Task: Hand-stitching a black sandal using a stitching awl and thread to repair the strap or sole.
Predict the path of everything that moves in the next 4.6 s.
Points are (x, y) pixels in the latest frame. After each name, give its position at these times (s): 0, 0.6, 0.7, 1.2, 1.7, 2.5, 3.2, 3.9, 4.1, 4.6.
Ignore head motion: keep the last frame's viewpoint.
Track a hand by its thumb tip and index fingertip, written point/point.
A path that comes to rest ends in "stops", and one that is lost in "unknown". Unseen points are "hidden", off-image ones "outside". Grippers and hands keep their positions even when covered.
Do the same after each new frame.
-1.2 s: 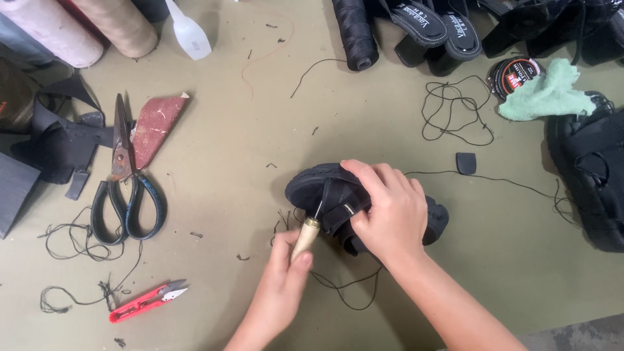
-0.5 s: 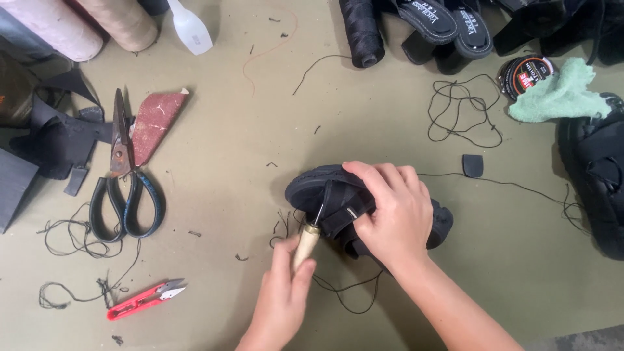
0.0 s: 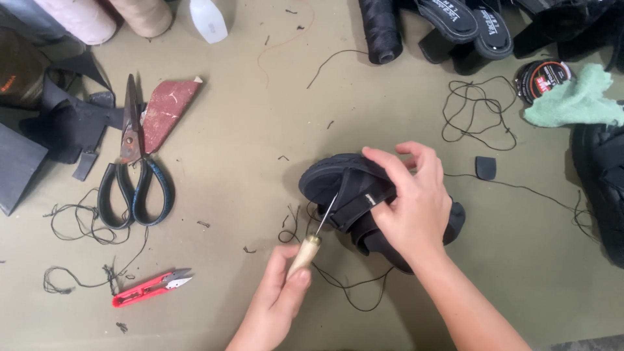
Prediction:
wooden-handled stitching awl: (308, 249) (293, 245) (295, 241) (298, 245) (300, 239) (298, 243) (292, 229) (283, 231) (281, 228) (286, 233)
left hand: (304, 271)/(310, 257) (292, 267)/(292, 258) (293, 265)/(293, 254) (295, 266)/(295, 258) (294, 257)/(297, 246) (288, 257)/(295, 241) (286, 245)/(290, 229) (279, 249)/(279, 229) (278, 249)/(275, 226) (279, 252)/(278, 229)
right hand: (379, 191)/(368, 155) (378, 200)/(378, 155) (375, 201)/(378, 158) (373, 201)/(381, 157) (379, 208)/(384, 157) (372, 198)/(389, 156) stops

